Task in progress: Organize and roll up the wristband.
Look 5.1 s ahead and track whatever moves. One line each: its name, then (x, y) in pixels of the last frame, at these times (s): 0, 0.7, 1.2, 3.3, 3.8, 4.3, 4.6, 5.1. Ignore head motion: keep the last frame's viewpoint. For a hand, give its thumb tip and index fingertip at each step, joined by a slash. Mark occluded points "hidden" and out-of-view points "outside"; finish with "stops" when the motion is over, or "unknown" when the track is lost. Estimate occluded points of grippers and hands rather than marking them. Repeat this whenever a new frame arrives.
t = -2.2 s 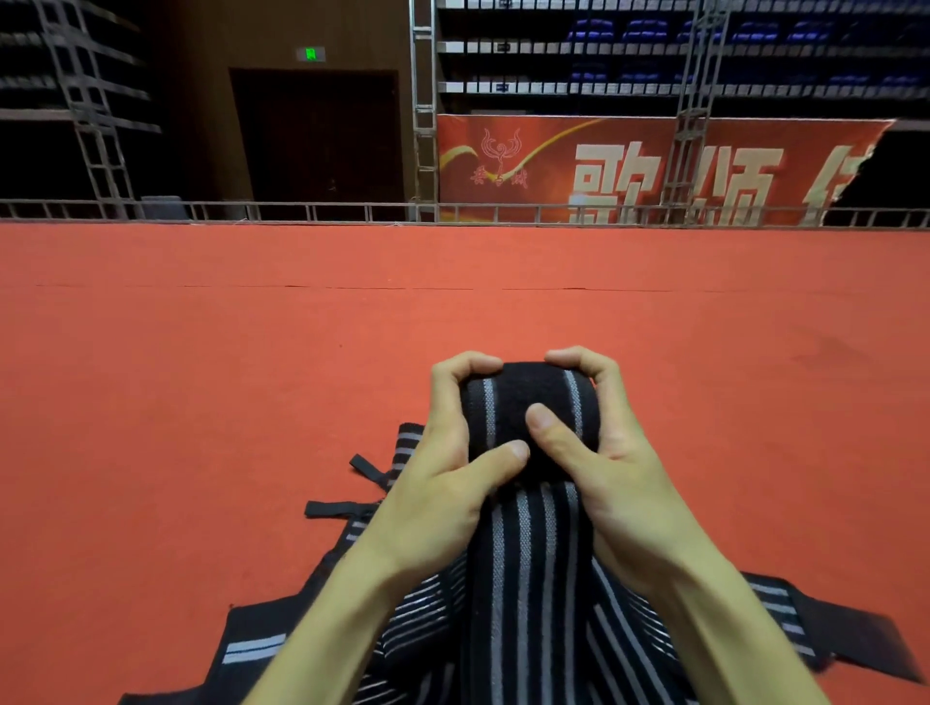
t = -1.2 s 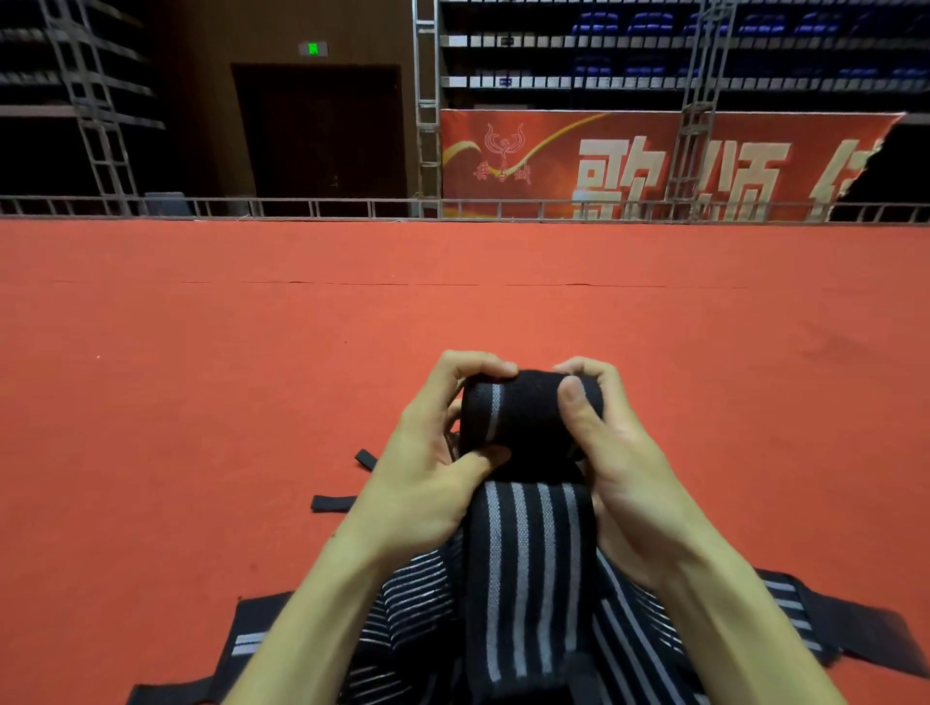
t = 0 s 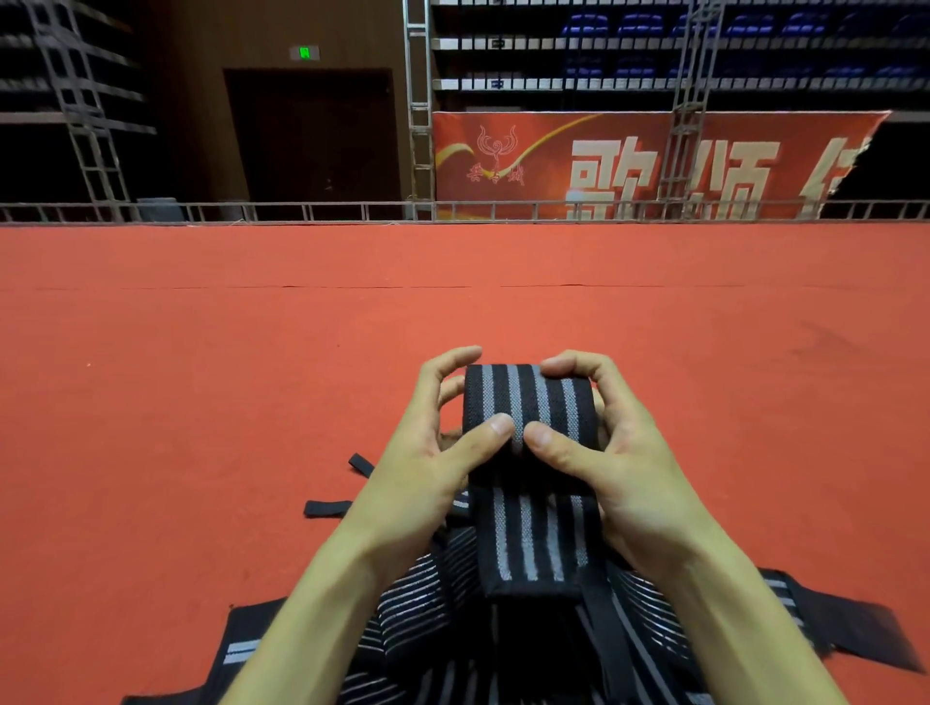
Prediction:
rolled black wristband with grey stripes: (529, 422) (518, 430) (520, 419) (179, 496) (165, 500) stops
black wrist wrap with grey stripes and velcro tab: hidden hidden hidden (501, 484) (501, 484) (501, 484) (516, 489) (551, 491)
left hand: (508, 421)/(495, 352) (499, 407)/(513, 396) (514, 431)/(496, 354) unknown
right hand: (523, 434)/(538, 374) (513, 453)/(535, 383) (517, 429)/(529, 370) (173, 531)/(194, 462) (201, 504)/(220, 452) (490, 482)/(500, 445) (498, 492)/(507, 474) (571, 504)/(543, 454)

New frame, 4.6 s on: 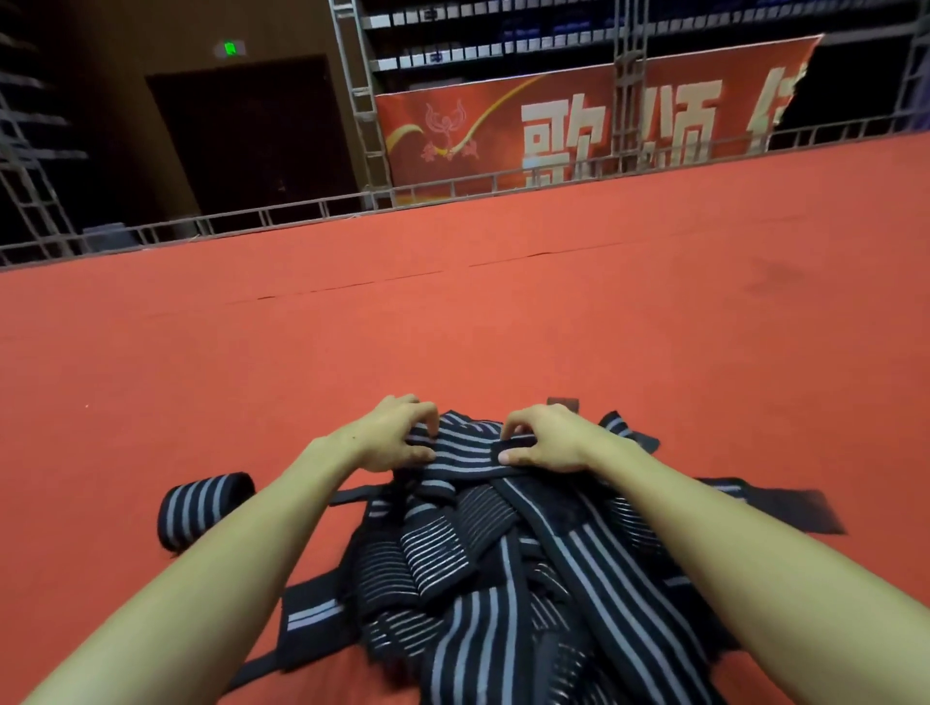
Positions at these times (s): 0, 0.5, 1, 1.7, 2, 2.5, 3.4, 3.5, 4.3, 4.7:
black wrist wrap with grey stripes and velcro tab: (509, 451) (535, 445) (547, 527) outside outside outside outside outside (632, 518) (743, 504)
left hand: (432, 450)/(433, 431) (416, 452)/(419, 422) (338, 560)/(366, 527) outside outside outside (499, 589)/(589, 565) (476, 564)/(555, 559) (562, 674)/(607, 500) (678, 647)/(673, 461)
right hand: (493, 455)/(499, 439) (553, 453)/(524, 416) (639, 513)/(587, 455) outside/(718, 651) outside/(718, 682) outside/(722, 688) (625, 605)/(646, 565) (582, 612)/(571, 534) (779, 87)/outside outside

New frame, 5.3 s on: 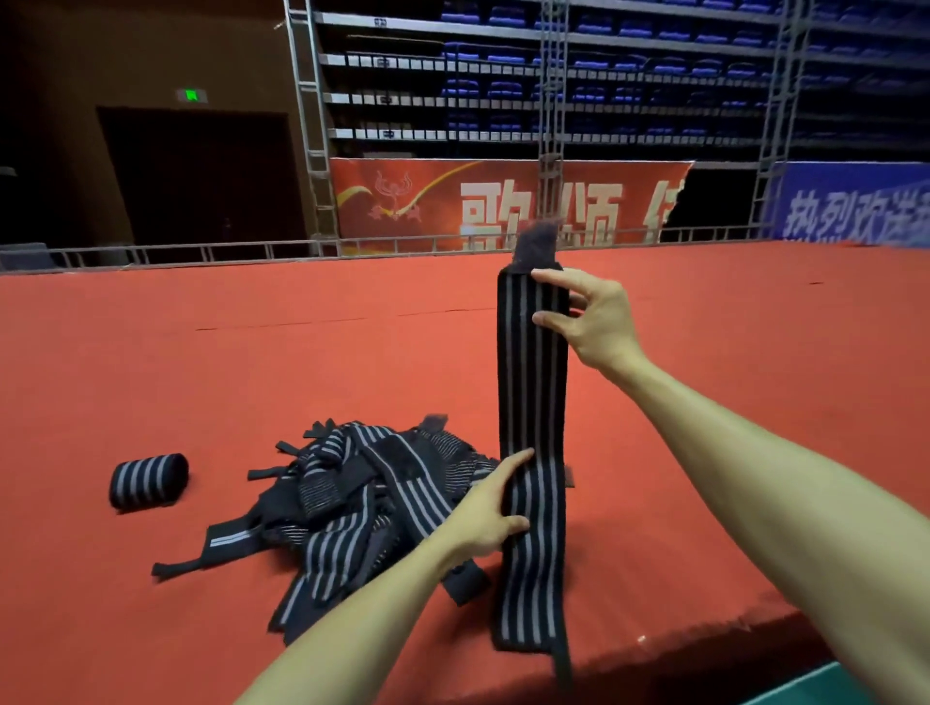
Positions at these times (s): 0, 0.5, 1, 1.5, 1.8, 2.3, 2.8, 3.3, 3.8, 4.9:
black wrist wrap with grey stripes and velcro tab: (532, 451) (516, 470) (511, 484) (513, 489) (510, 490) (506, 484) (500, 493) (499, 498) stops
second black wrist wrap with grey stripes: (397, 459) (397, 459) (405, 459) (398, 464) (383, 472) (321, 504) (251, 539) (278, 560) (272, 574) hidden
left hand: (524, 519)/(531, 448) (461, 471)/(464, 458) (390, 457)/(380, 448) (391, 479)/(377, 439) (376, 490)/(368, 437) unknown
right hand: (533, 322)/(535, 275) (522, 363)/(523, 327) (501, 385)/(501, 349) (498, 393)/(498, 356) (490, 396)/(487, 358) (476, 392)/(470, 351) (463, 409)/(456, 368) (455, 419)/(447, 381) (457, 425)/(448, 387) (470, 425)/(461, 386)

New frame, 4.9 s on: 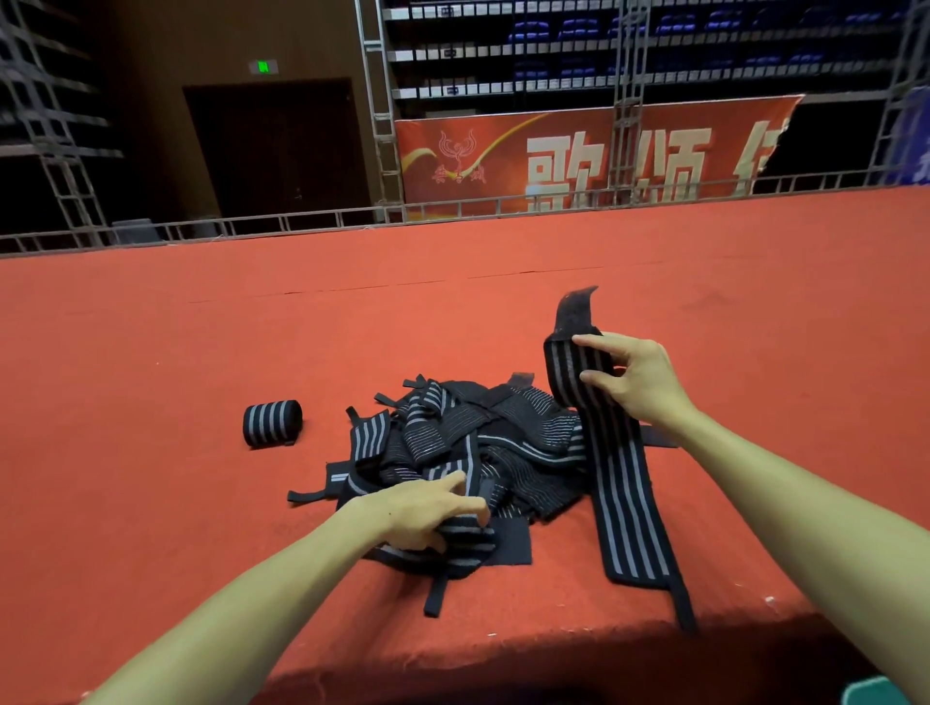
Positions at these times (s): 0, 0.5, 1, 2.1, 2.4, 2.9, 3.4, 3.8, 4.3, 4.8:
black wrist wrap with grey stripes and velcro tab: (615, 458) (615, 436) (573, 383) (543, 301) (547, 284) (550, 288) (541, 306) (540, 315) (558, 291) (541, 306)
second black wrist wrap with grey stripes: hidden (381, 472) (386, 301) (441, 273) (467, 260) (433, 285) (452, 314) (455, 339) (442, 300) (469, 311)
right hand: (583, 378)/(573, 338) (587, 342)/(579, 300) (563, 221)/(557, 163) (555, 110)/(556, 34) (550, 93)/(553, 13) (558, 99)/(562, 20) (545, 121)/(544, 48) (537, 137)/(536, 63) (551, 114)/(545, 41) (523, 118)/(520, 45)

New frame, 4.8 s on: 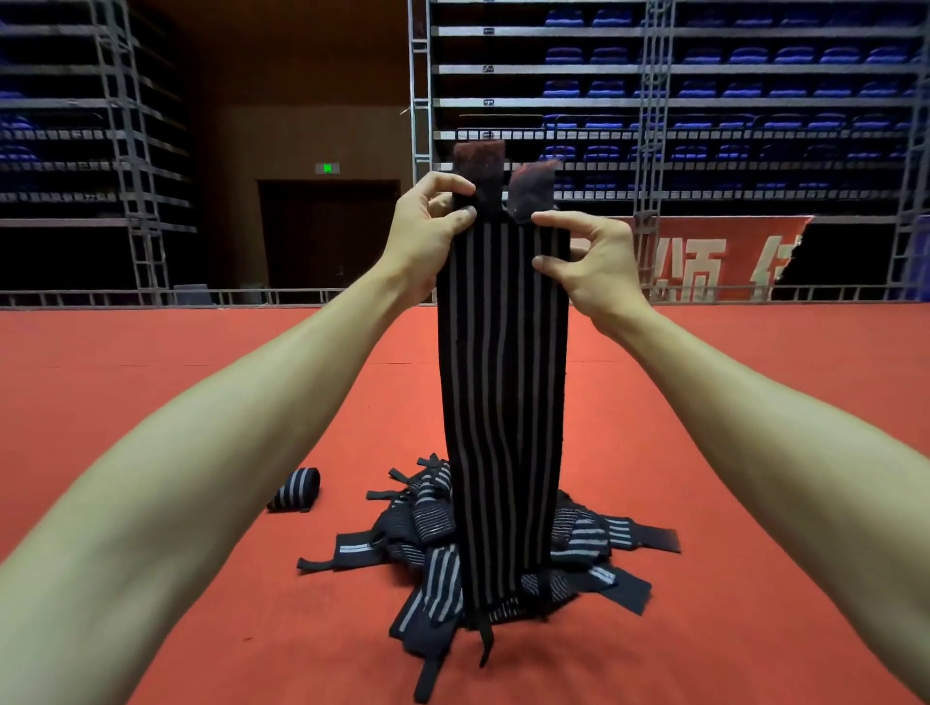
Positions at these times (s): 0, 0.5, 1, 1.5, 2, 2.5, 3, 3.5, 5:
black wrist wrap with grey stripes and velcro tab: (541, 407) (534, 421) (536, 428) (523, 426) (514, 431) (522, 430) (511, 431) (513, 422) (512, 442)
second black wrist wrap with grey stripes: (480, 407) (494, 421) (498, 429) (505, 426) (511, 431) (519, 430) (509, 431) (510, 422) (511, 442)
left hand: (467, 218)/(473, 200) (485, 228)/(490, 211) (485, 237)/(486, 220) (503, 235)/(500, 215) (508, 240)/(500, 220) (503, 261)/(499, 224) (493, 260)/(490, 228) (513, 365)/(519, 295) (507, 563)/(497, 464)
right hand: (531, 263)/(531, 215) (532, 264)/(530, 222) (544, 255)/(530, 218) (531, 252)/(528, 233) (533, 245)/(535, 220) (542, 252)/(536, 245) (515, 275)/(513, 256) (530, 271)/(522, 249) (531, 284)/(526, 258)

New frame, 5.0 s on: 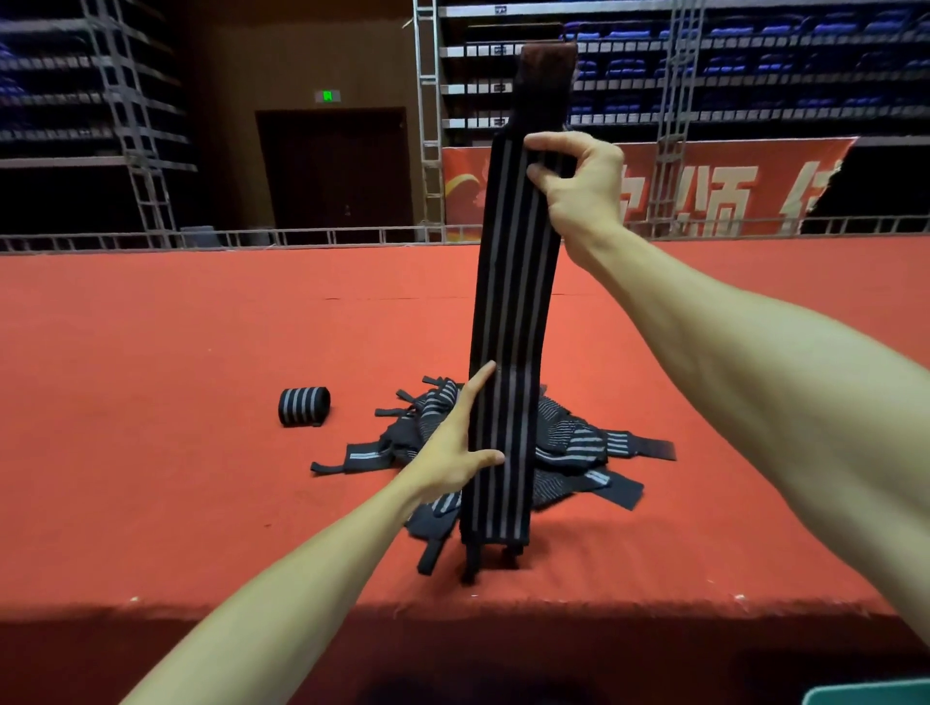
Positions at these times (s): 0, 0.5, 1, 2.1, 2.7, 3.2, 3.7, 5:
black wrist wrap with grey stripes and velcro tab: (509, 342) (520, 359) (515, 413) (494, 433) (504, 440) (500, 437) (496, 432) (495, 428)
second black wrist wrap with grey stripes: (507, 342) (519, 359) (514, 413) (493, 433) (503, 440) (499, 437) (495, 432) (494, 428)
left hand: (503, 456)/(494, 365) (520, 461)/(508, 374) (514, 492)/(507, 428) (472, 325)/(466, 316) (486, 351)/(490, 342) (482, 360)/(484, 348) (480, 350)/(481, 343) (485, 346)/(487, 338)
right hand: (530, 176)/(524, 143) (534, 202)/(530, 176) (521, 296)/(516, 275) (490, 364)/(486, 349) (500, 350)/(497, 344) (493, 362)/(493, 354) (492, 349)/(492, 338) (495, 349)/(491, 343)

